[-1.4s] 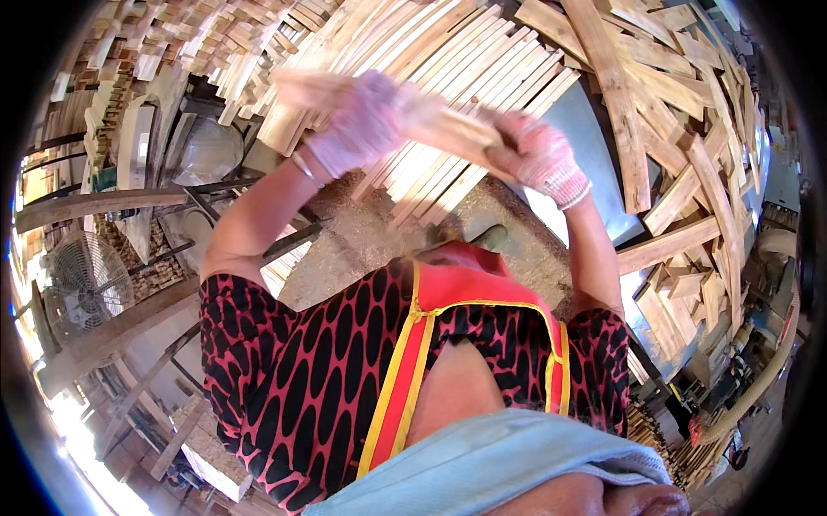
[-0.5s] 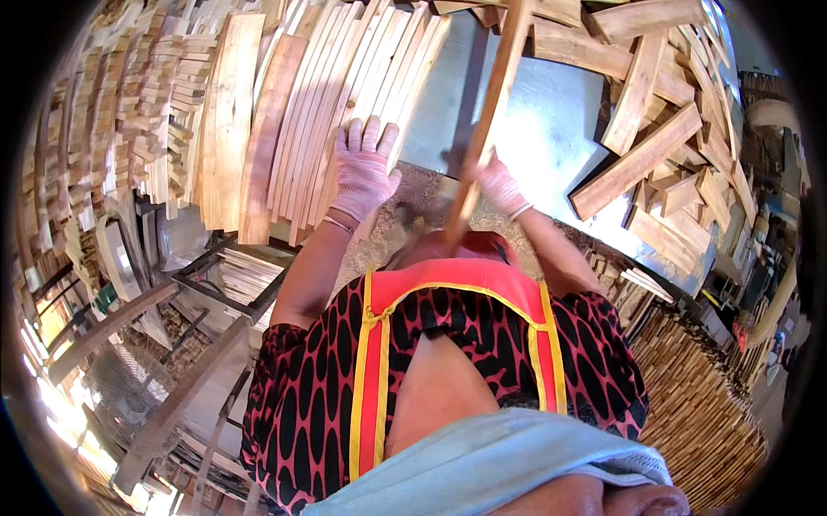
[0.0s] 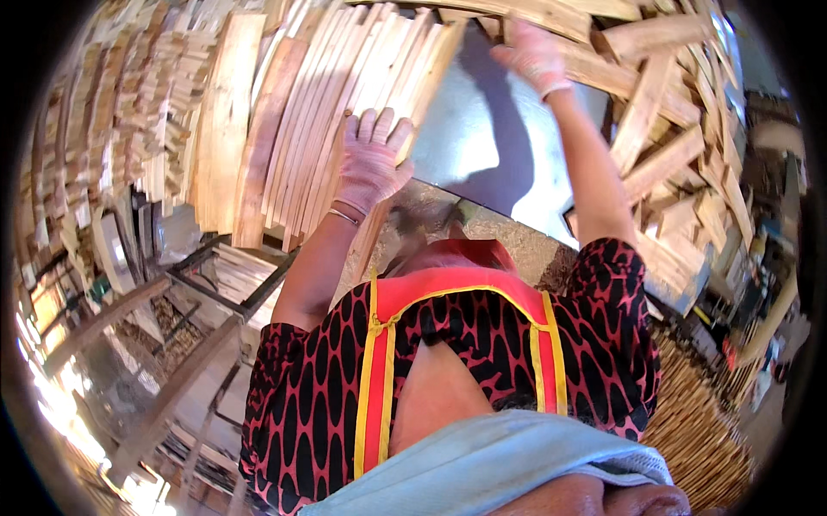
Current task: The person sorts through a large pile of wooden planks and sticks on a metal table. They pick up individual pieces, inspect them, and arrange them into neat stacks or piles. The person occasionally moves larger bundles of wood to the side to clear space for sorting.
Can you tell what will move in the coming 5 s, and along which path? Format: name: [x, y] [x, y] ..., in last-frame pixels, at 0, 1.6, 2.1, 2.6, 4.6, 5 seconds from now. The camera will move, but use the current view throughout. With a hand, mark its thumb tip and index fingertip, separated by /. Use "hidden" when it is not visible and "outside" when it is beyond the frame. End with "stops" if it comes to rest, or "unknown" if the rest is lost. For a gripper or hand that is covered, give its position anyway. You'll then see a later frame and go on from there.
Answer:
pale wooden plank: hidden [547, 131] [425, 128] [425, 128] hidden hidden
light tan plank: [653, 170] [653, 170] [641, 217] [488, 177] hidden hidden
short pale board: hidden hidden hidden hidden [622, 293] [628, 273]
left hand: [410, 162]/[405, 123] [409, 160]/[399, 117] [420, 164]/[416, 119] [420, 162]/[415, 117] [365, 167]/[344, 120] [358, 176]/[327, 141]
right hand: [494, 50]/[509, 26] [515, 174]/[551, 151] [604, 187]/[626, 202] [438, 212]/[463, 186] [593, 300]/[593, 301] [619, 273]/[615, 275]

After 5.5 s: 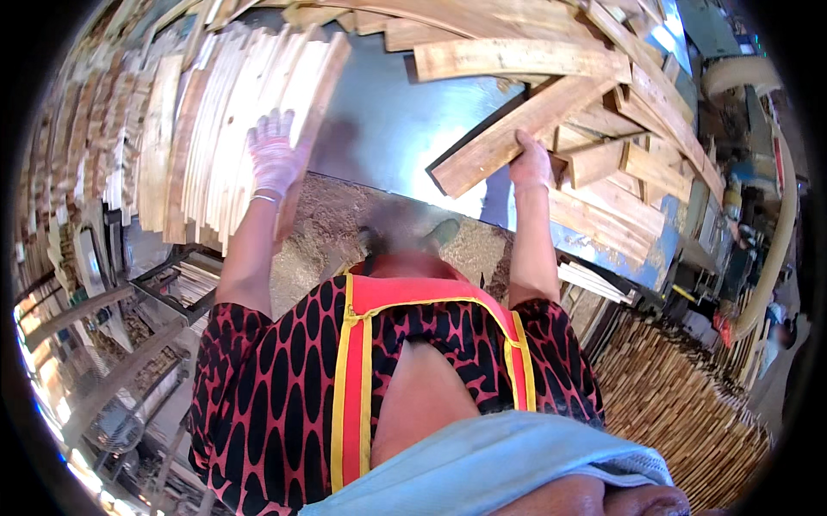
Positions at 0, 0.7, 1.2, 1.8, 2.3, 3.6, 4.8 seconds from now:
pinkish tan plank: [523, 133] [328, 143] [316, 118] hidden hidden hidden hidden
knotty pale plank: [517, 59] [517, 59] [451, 108] [323, 125] hidden hidden hidden
broad tan plank: hidden hidden [492, 11] [492, 11] [418, 113] [342, 116] hidden
long tan plank: hidden hidden hidden hidden hidden [493, 34] [366, 157]
left hand: [307, 135]/[287, 110] [335, 156]/[314, 121] [312, 154]/[300, 120] [326, 170]/[314, 129] [321, 163]/[315, 129] [348, 154]/[331, 119] [353, 163]/[340, 122]
right hand: [519, 131]/[522, 127] [331, 185]/[337, 176] [443, 109]/[454, 102] [411, 95]/[417, 98] [404, 128]/[415, 126] [340, 217]/[337, 196] [350, 151]/[373, 121]

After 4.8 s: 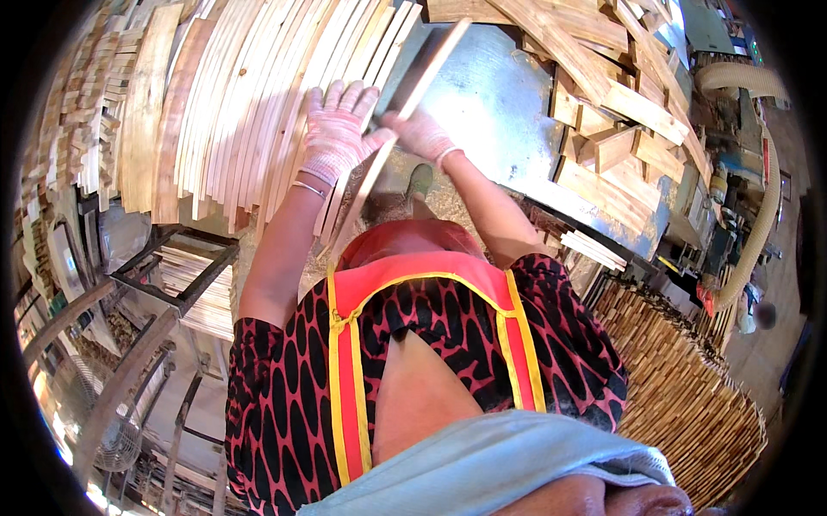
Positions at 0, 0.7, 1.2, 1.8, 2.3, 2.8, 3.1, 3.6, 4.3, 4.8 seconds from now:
long tan plank: [401, 129] [384, 90] hidden hidden hidden hidden hidden hidden hidden hidden
long pale plank: [549, 45] [513, 99] [386, 110] [397, 84] [397, 84] hidden hidden hidden hidden hidden
yellowish plank: hidden hidden [517, 16] outside [458, 121] [412, 81] hidden hidden hidden hidden
long yellowish plank: hidden hidden hidden hidden outside [568, 29] [559, 19] [467, 133] [398, 125] [395, 121]
left hand: [385, 135]/[371, 89] [373, 130]/[375, 94] [401, 132]/[384, 86] [380, 133]/[378, 94] [390, 125]/[373, 82] [395, 126]/[383, 84] [393, 127]/[381, 86] [399, 121]/[391, 81] [395, 126]/[406, 93] [339, 67]/[335, 42]
right hand: [381, 122]/[401, 93] [500, 110]/[510, 81] [371, 184]/[382, 153] outside [420, 139]/[432, 151] [565, 38]/[552, 38] [569, 32]/[570, 36] [474, 123]/[478, 126] [401, 113]/[410, 100] [397, 121]/[419, 106]

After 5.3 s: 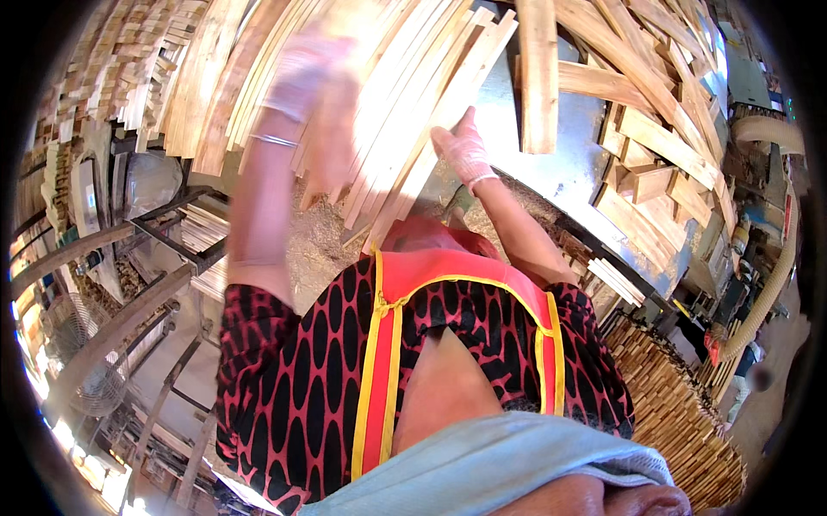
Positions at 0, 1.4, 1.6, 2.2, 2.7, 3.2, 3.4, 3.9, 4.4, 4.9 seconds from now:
brown-streaked plank: [336, 103] [245, 23] stops
light tan plank: [538, 71] [503, 106] [487, 84] [487, 85] [487, 85] hidden hidden hidden hidden hidden
long brown plank: hidden [611, 42] [611, 42] [611, 42] [597, 75] [481, 121] [469, 118] hidden hidden hidden
knotty yellowish plank: hidden [654, 146] [654, 146] [654, 146] [654, 146] [654, 146] [596, 186] [557, 182] [488, 134] [488, 134]
broad brown plank: [594, 83] [594, 83] [594, 83] [594, 83] [594, 83] [594, 83] [594, 83] [594, 83] [541, 142] [591, 199]
left hand: [346, 46]/[341, 36] [471, 150]/[464, 111] [463, 170]/[458, 121] [448, 160]/[446, 114] [452, 161]/[458, 115] [472, 149]/[467, 99] [464, 146]/[464, 97] [474, 139]/[475, 96] [469, 174]/[472, 123] [470, 167]/[478, 123]
right hand: [434, 128]/[472, 108] [459, 140]/[480, 122] [459, 143]/[464, 113] [549, 125]/[553, 129] [602, 123]/[604, 124] [456, 184]/[469, 164] [553, 160]/[574, 153] [532, 143]/[542, 132] [551, 123]/[553, 126] [571, 214]/[580, 190]

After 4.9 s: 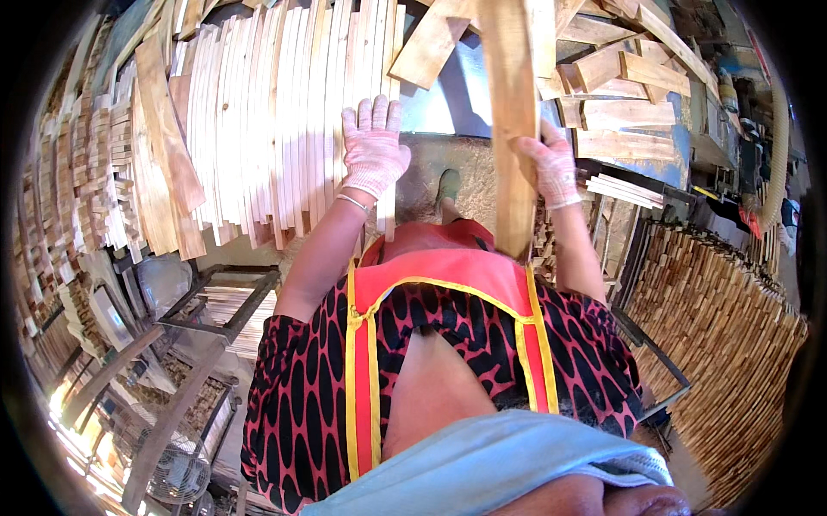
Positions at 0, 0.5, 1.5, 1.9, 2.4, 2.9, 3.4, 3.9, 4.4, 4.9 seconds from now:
broad brown plank: [513, 116] [443, 65] [400, 72] hidden hidden hidden hidden hidden hidden hidden
knotty pale plank: [606, 16] [606, 16] [575, 27] [587, 83] [411, 82] [407, 62] hidden hidden hidden hidden
light wooden plank: [433, 41] [433, 41] [433, 41] [433, 41] [433, 41] outside outside [385, 143] hidden hidden
bundle of pale planks: hidden hidden hidden hidden hidden hidden [373, 101] [368, 152] [397, 114] [403, 94]
left hand: [405, 145]/[393, 102] [428, 154]/[404, 117] [401, 144]/[389, 104] [407, 143]/[390, 101] [424, 132]/[401, 95] [408, 143]/[405, 114] [388, 118]/[349, 98] [318, 180]/[282, 169] [388, 227]/[370, 211] [374, 94]/[340, 107]
right hand: [517, 142]/[519, 115] [461, 74]/[453, 78] [521, 26]/[552, 10] [579, 94]/[595, 71] [417, 135]/[414, 98] outside [520, 42]/[544, 18] [422, 109]/[435, 93] [435, 74]/[434, 62] [432, 76]/[441, 71]

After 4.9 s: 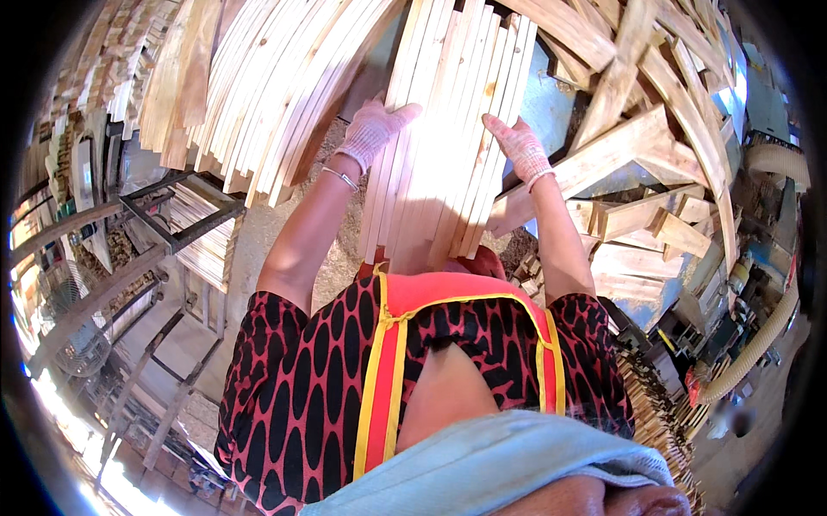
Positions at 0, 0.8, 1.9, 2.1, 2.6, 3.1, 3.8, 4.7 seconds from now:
bundle of pale planks: [446, 129] [476, 85] [453, 140] [427, 120] [408, 109] stops
long pinkish plank: [581, 168] [581, 168] [581, 168] [581, 168] [498, 190] [533, 219] [538, 111] [464, 131]
broad tan plank: hidden hidden [483, 337] [483, 337] [483, 337] [483, 337] [483, 337] [521, 236]
left hand: [420, 107]/[383, 96] [399, 105]/[376, 50] [383, 98]/[389, 58] [362, 85]/[370, 57] [379, 122]/[391, 105] [419, 208]/[428, 189] [417, 212]/[428, 190] [444, 178]/[442, 134]
right hand: [486, 118]/[498, 114] [507, 129]/[544, 102] [508, 153]/[537, 130] [485, 131]/[510, 108] [479, 200]/[528, 183] [524, 227]/[569, 211] [560, 71]/[574, 48] [522, 177]/[534, 164]

